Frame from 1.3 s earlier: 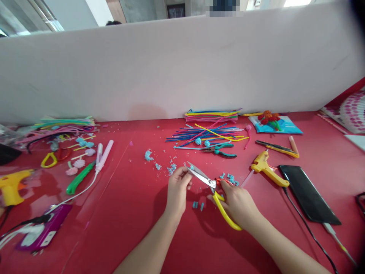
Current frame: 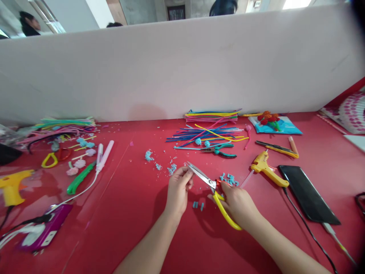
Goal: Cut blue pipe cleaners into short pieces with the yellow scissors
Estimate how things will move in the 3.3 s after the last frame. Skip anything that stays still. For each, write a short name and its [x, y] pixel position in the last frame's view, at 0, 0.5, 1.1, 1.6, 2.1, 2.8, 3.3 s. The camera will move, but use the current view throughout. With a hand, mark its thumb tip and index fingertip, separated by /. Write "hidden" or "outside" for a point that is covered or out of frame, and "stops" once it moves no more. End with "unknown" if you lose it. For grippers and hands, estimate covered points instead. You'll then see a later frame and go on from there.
yellow-handled scissors: [214, 186] [217, 183] [229, 176] [224, 182] [215, 186] stops
short light blue pipe cleaner piece: [190, 167] [191, 168] [214, 189] [210, 184] [191, 169] stops
left hand: [193, 171]/[193, 172] [194, 171]/[193, 172] [214, 188]/[215, 193] [212, 188]/[210, 188] [195, 172]/[194, 172] stops
right hand: [214, 196]/[223, 195] [216, 190]/[225, 191] [218, 185]/[219, 191] [216, 191]/[222, 192] [214, 195]/[222, 194] stops

